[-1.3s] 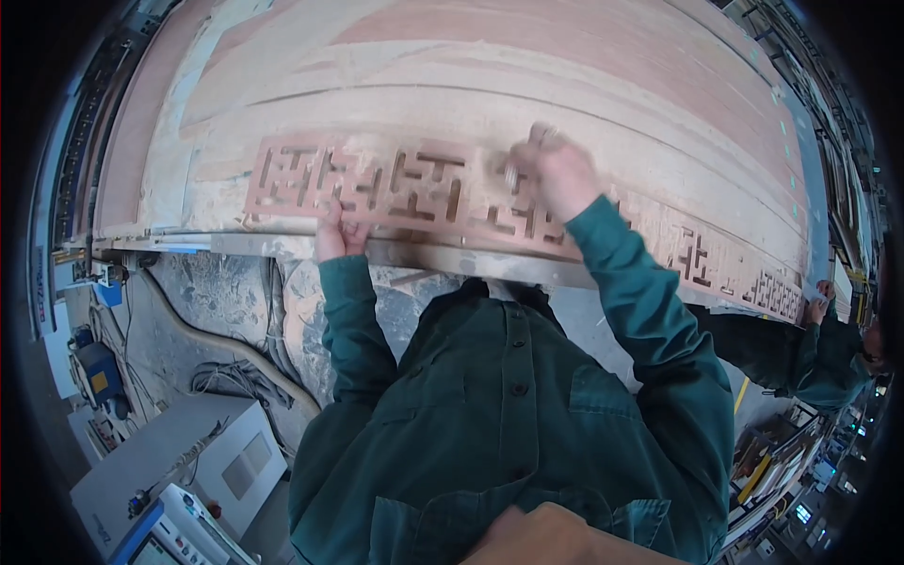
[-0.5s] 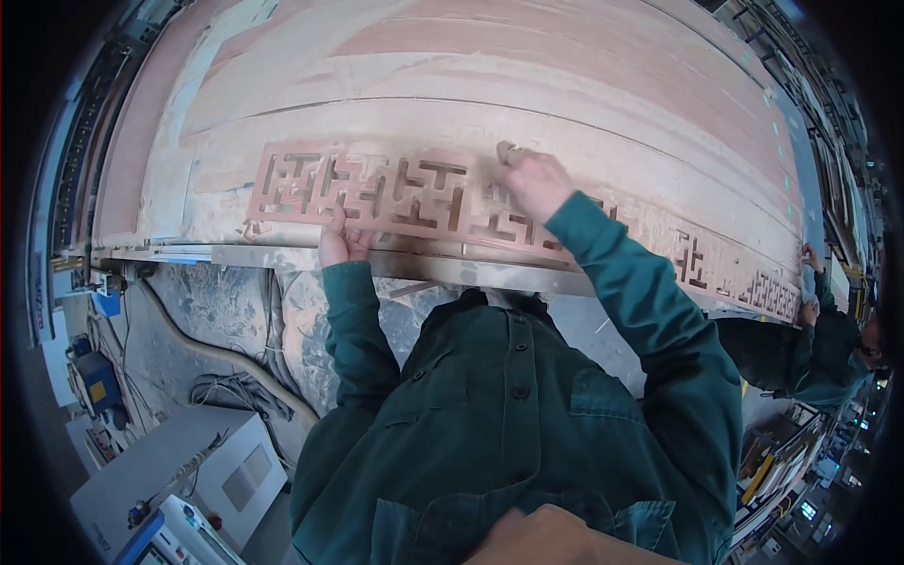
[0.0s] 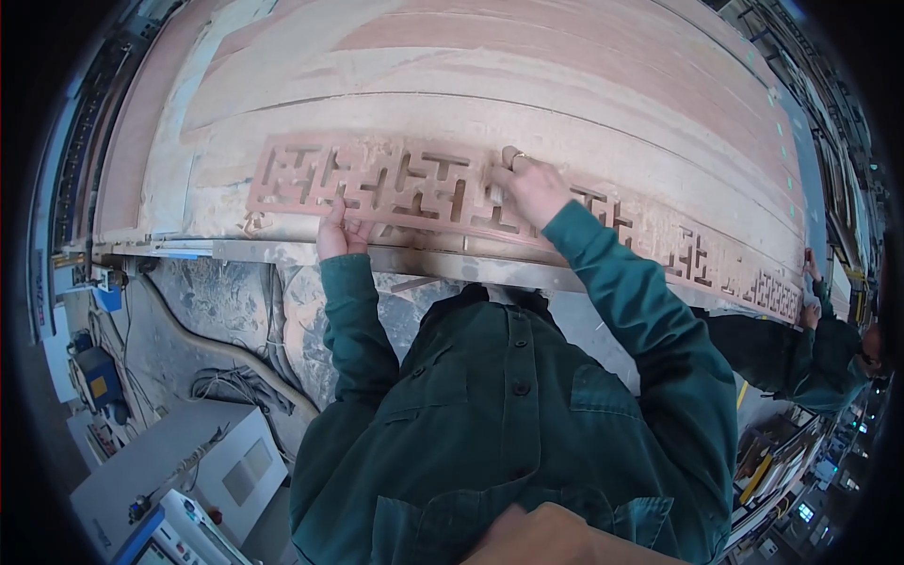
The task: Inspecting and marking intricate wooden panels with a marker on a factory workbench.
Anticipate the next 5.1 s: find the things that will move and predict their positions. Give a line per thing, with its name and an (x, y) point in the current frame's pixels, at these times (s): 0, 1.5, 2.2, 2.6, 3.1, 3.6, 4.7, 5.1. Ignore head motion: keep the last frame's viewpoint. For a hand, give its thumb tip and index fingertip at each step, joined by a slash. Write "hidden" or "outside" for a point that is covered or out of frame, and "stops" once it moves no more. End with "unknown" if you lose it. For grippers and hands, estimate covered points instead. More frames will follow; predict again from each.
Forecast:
long wooden lattice panel: (682, 254) (628, 237) (595, 224) (624, 224) (674, 242) (674, 239) (609, 226) (606, 222)
small metal hand tool: (496, 192) (403, 134) (384, 154) (450, 141) (609, 274) (699, 329) (674, 214) (652, 235)
left hand: (338, 201)/(340, 198) (323, 200)/(356, 196) (336, 203)/(357, 201) (333, 200)/(360, 195) (319, 179)/(338, 180) (580, 227)/(578, 247) (589, 235)/(589, 234) (593, 238)/(587, 233)
right hand: (519, 178)/(505, 170) (420, 126)/(420, 123) (391, 141)/(387, 141) (456, 140)/(457, 137) (618, 276)/(622, 274) (705, 337)/(704, 334) (679, 200)/(676, 196) (653, 223)/(649, 221)

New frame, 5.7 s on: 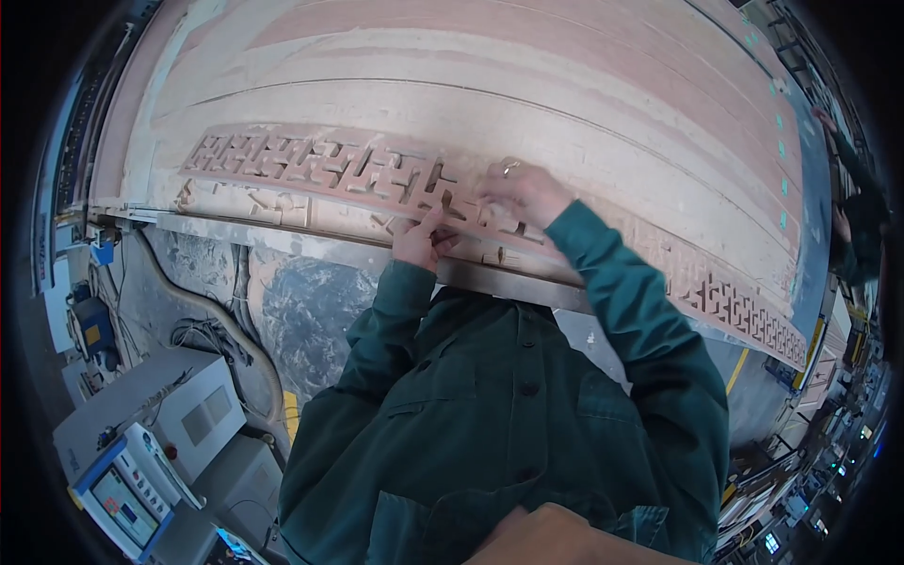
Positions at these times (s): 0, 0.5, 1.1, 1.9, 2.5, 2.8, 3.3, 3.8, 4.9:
long wooden lattice panel: (459, 191) (465, 189) (472, 184) (468, 187) (475, 182) (475, 178) (472, 180) (464, 183) (521, 204)
small metal hand tool: (486, 212) (495, 190) (524, 166) (525, 167) (530, 182) (526, 183) (525, 127) (487, 164) (662, 191)
left hand: (435, 211)/(441, 210) (430, 192)/(438, 187) (412, 172)/(431, 160) (418, 191)/(422, 164) (420, 187)/(426, 157) (419, 187)/(425, 159) (419, 188)/(420, 157) (423, 192)/(423, 159) (411, 196)/(418, 169)
right hand: (498, 202)/(484, 195) (499, 176)/(499, 172) (536, 155)/(534, 154) (547, 164)/(542, 157) (546, 183)/(554, 188) (543, 162)/(553, 167) (540, 121)/(550, 129) (492, 151)/(494, 146) (677, 191)/(674, 190)

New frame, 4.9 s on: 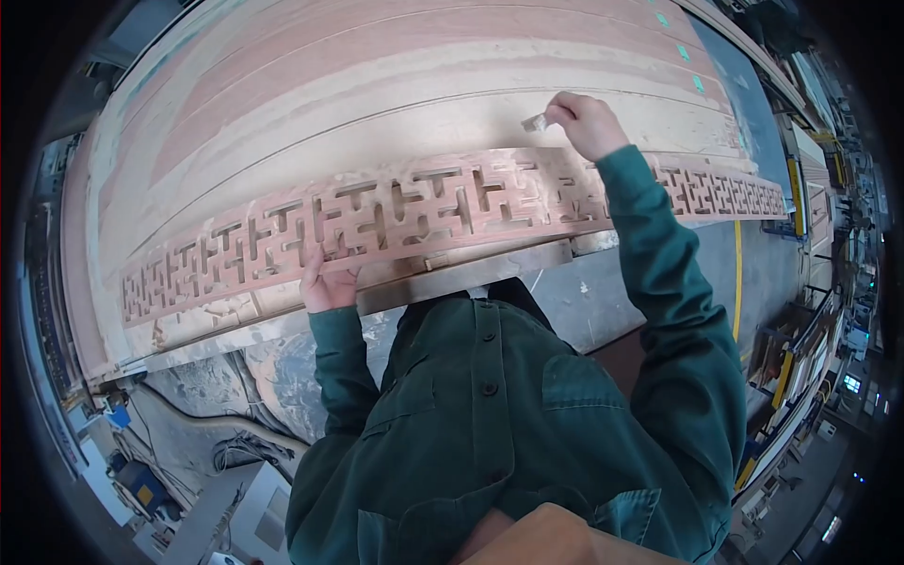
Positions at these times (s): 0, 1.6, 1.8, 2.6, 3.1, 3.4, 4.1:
long wooden lattice panel: (417, 208) (428, 204) (430, 206) (437, 207) (446, 207) stops
small metal hand tool: (535, 123) (554, 141) (599, 128) (649, 135) (608, 193) (584, 170) (639, 157)
left hand: (317, 252)/(317, 226) (313, 256)/(312, 227) (311, 255)/(308, 228) (304, 259)/(305, 234) (300, 257)/(303, 234) (298, 261)/(301, 238) (293, 261)/(295, 238)
right hand: (549, 114)/(547, 115) (564, 127)/(563, 119) (616, 125)/(620, 116) (644, 145)/(648, 138) (625, 182)/(623, 175) (600, 163)/(592, 153) (654, 157)/(650, 152)

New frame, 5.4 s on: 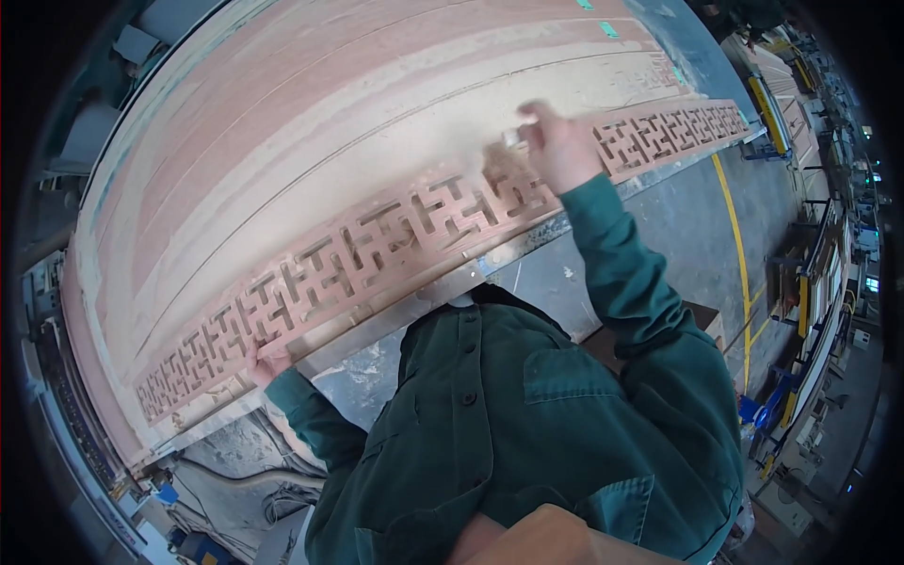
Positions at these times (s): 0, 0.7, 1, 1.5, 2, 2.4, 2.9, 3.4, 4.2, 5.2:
long wooden lattice panel: (364, 250) (366, 248) (363, 246) (365, 243) (369, 239) (370, 240) (347, 253) (402, 221) (642, 158) (767, 159)
small metal hand tool: (513, 138) (523, 143) (525, 142) (529, 139) (532, 137) (576, 166) (624, 205) hidden hidden hidden
left hand: (248, 344)/(245, 326) (246, 346)/(245, 330) (246, 343)/(246, 331) (246, 347)/(246, 331) (243, 344)/(244, 329) (240, 344)/(241, 331) (244, 347)/(244, 332) (240, 330)/(235, 309) (314, 303)/(312, 280) (658, 99)/(648, 87)
right hand: (529, 133)/(527, 130) (533, 129)/(529, 118) (537, 132)/(523, 128) (536, 132)/(530, 126) (547, 122)/(545, 116) (489, 199)/(488, 180) (628, 197)/(627, 199) (580, 202)/(564, 191) (689, 182)/(683, 166) (794, 183)/(790, 177)

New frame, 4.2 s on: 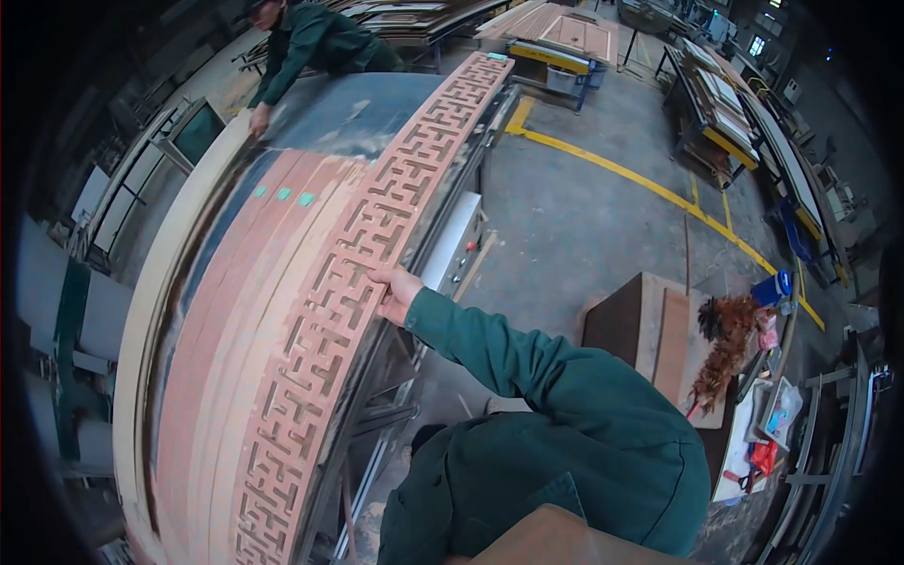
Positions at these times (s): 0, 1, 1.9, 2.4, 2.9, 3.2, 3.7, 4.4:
long wooden lattice panel: (343, 290) (539, 88) (554, 18) (544, 16) stops
left hand: (238, 527)/(232, 514) (318, 229)/(311, 228) (528, 54)/(520, 54) (541, 34)/(532, 38) (527, 27)/(524, 29) (533, 36)/(532, 40) (525, 37)/(519, 35) (532, 24)/(527, 27)
right hand: (370, 271)/(363, 262) (571, 82)/(565, 83) (556, 28)/(553, 29) (545, 20)/(542, 22) (547, 20)/(547, 22) (541, 30)/(538, 34) (549, 30)/(545, 33) (552, 24)/(553, 26)

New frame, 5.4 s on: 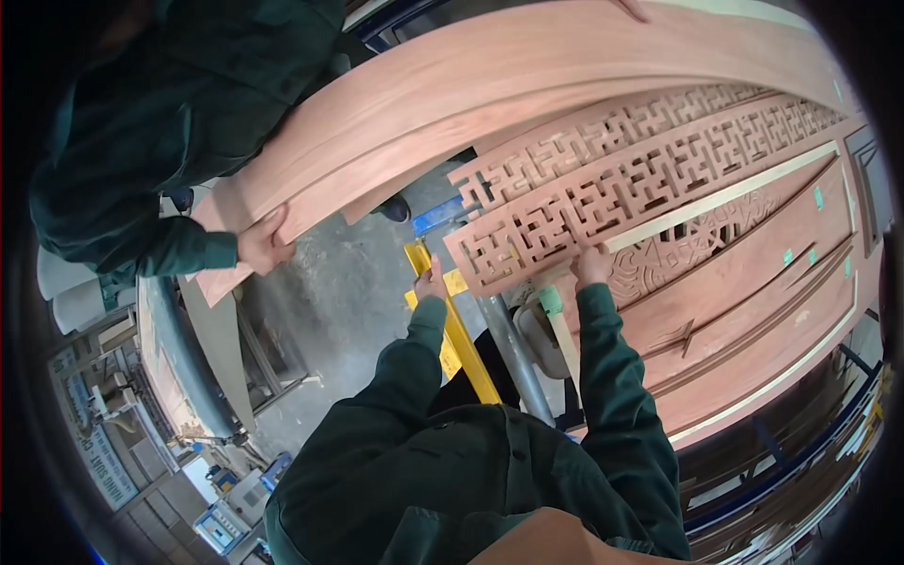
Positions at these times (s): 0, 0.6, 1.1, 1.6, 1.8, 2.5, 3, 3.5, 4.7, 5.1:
long wooden lattice panel: (699, 158) (720, 164) (720, 164) (720, 164) (720, 164) (720, 164) hidden hidden hidden hidden
left hand: (438, 256)/(431, 269) (436, 229)/(451, 231) (457, 326)/(455, 317) (380, 356)/(383, 353) (367, 376)/(372, 376) (361, 420)/(366, 417) (358, 451)/(362, 448) (390, 474)/(394, 467) (291, 483)/(296, 481) (243, 464)/(244, 464)
right hand: (584, 238)/(590, 235) (582, 225)/(590, 215) (606, 342)/(604, 335) (573, 389)/(572, 386) (564, 383)/(564, 378) (552, 360)/(557, 352) (419, 371)/(423, 371) (326, 363)/(330, 360) (191, 418)/(193, 415) (187, 387)/(189, 378)

